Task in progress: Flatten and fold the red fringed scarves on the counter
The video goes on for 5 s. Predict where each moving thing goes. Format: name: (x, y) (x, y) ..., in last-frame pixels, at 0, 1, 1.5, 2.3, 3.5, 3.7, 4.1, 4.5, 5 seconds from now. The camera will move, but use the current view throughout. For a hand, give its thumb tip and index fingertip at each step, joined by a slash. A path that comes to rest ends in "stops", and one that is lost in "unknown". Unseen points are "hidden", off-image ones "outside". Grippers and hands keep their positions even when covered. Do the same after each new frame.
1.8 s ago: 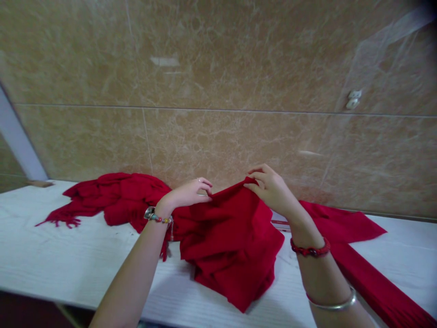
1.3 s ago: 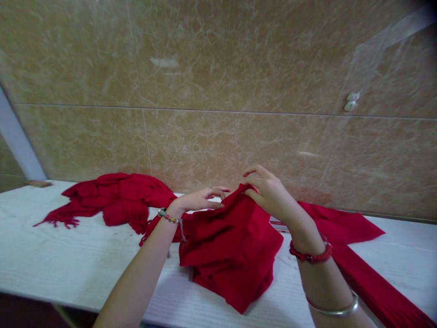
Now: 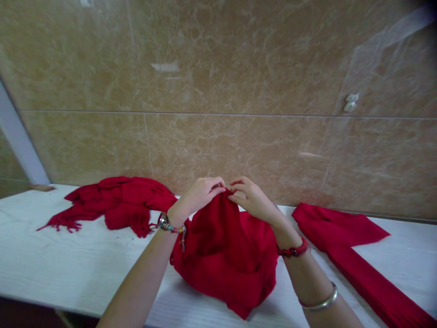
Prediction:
left hand: (225, 188)/(226, 191) (220, 196)/(222, 200) unknown
right hand: (229, 196)/(226, 194) (230, 202)/(226, 206) (238, 189)/(230, 195) (237, 191)/(228, 198) (233, 189)/(227, 192) (234, 188)/(226, 192) (250, 184)/(244, 187) (252, 182)/(242, 185) (252, 182)/(247, 185)

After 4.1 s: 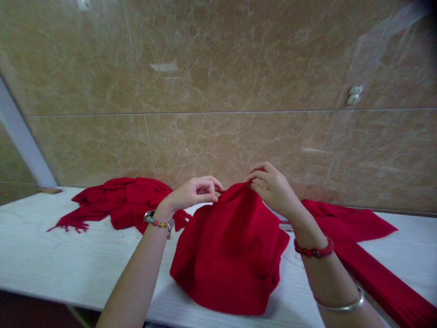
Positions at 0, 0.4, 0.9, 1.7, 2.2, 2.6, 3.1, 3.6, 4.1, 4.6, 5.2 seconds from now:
left hand: (222, 196)/(214, 199) (231, 204)/(227, 205) (213, 187)/(216, 186) (214, 194)/(214, 194) (220, 198)/(224, 193) (217, 198)/(215, 195) (216, 193)/(217, 196) (216, 182)/(216, 186) (221, 190)/(221, 184) (195, 162)/(196, 169) (226, 198)/(229, 191)
right hand: (251, 181)/(245, 185) (253, 179)/(244, 182) (253, 180)/(248, 183) (241, 196)/(239, 189) (232, 194)/(228, 195) (235, 190)/(233, 188) (233, 190)/(228, 191) (226, 196)/(226, 181) (241, 177)/(238, 177) (245, 191)/(244, 192) (234, 187)/(230, 190)

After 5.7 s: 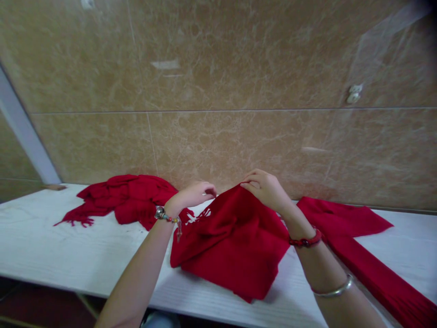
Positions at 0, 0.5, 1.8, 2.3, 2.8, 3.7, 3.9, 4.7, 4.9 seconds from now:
red fringed scarf: (232, 242) (233, 239) (226, 231) (232, 243) (225, 232) (222, 239) stops
left hand: (214, 196)/(215, 198) (215, 189)/(219, 190) (167, 167)/(168, 170) (233, 200)/(235, 193) (171, 173)/(178, 173) (204, 184)/(204, 186) (201, 186)/(201, 189) (213, 196)/(215, 186) (218, 191)/(216, 194)
right hand: (242, 183)/(240, 187) (256, 186)/(256, 190) (247, 188)/(246, 189) (238, 189)/(234, 191) (239, 195)/(244, 196) (223, 198)/(222, 186) (220, 195)/(219, 191) (227, 196)/(224, 197) (226, 193)/(224, 194)

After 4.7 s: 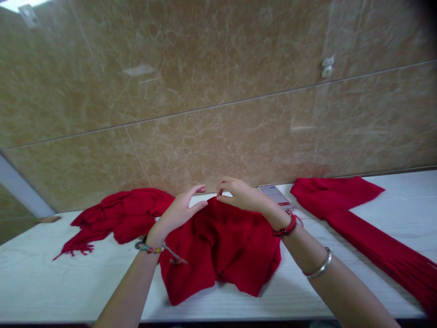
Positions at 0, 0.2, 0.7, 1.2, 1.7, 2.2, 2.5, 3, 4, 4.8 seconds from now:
red fringed scarf: (218, 246) (220, 243) (215, 235) (212, 238) (211, 245) (211, 240) (211, 237) (203, 239) (208, 245) (210, 247)
left hand: (205, 200)/(206, 188) (208, 194)/(208, 197) (162, 182)/(164, 184) (159, 184)/(162, 186) (198, 190)/(199, 194) (173, 180)/(171, 187) (167, 180)/(166, 184) (157, 188)/(154, 190) (199, 191)/(197, 195) (202, 198)/(199, 185)
right hand: (218, 197)/(216, 198) (218, 194)/(216, 195) (228, 201)/(235, 201) (230, 199)/(229, 199) (201, 219)/(202, 210) (215, 221)/(217, 214) (224, 207)/(230, 205) (229, 201)/(233, 199) (215, 209)/(208, 194) (224, 193)/(223, 195)

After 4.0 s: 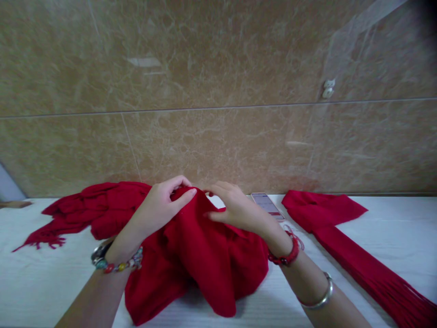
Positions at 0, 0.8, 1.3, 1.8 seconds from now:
red fringed scarf: (197, 251) (198, 252) (197, 251) (183, 243)
left hand: (194, 190)/(190, 195) (195, 198)/(193, 185) (197, 189)/(196, 194) (145, 176)/(150, 180)
right hand: (207, 212)/(202, 195) (219, 196)/(217, 198) (218, 207)/(213, 208) (224, 205)/(223, 204)

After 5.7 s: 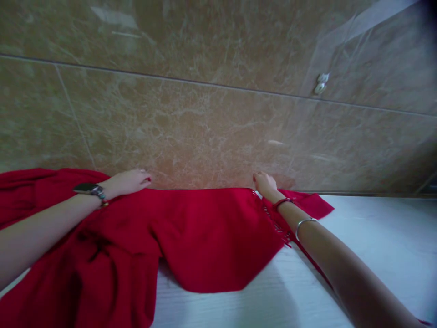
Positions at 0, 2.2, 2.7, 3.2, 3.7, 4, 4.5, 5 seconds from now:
red fringed scarf: (154, 241) (131, 225) (142, 222) (140, 236) (141, 240) (142, 248) (141, 246) (145, 239)
left hand: (151, 182)/(150, 182) outside/(15, 238) (136, 237)/(154, 222) (105, 268)/(118, 264) (189, 246)/(191, 223) (173, 264)/(177, 228) (195, 238)/(192, 218) (185, 232)/(185, 213)
right hand: (258, 181)/(254, 181) (272, 226)/(263, 230) (256, 240)/(242, 233) (264, 253)/(254, 254) (228, 266)/(222, 240) (225, 266)/(220, 236) (209, 251)/(209, 227) (275, 246)/(270, 227)

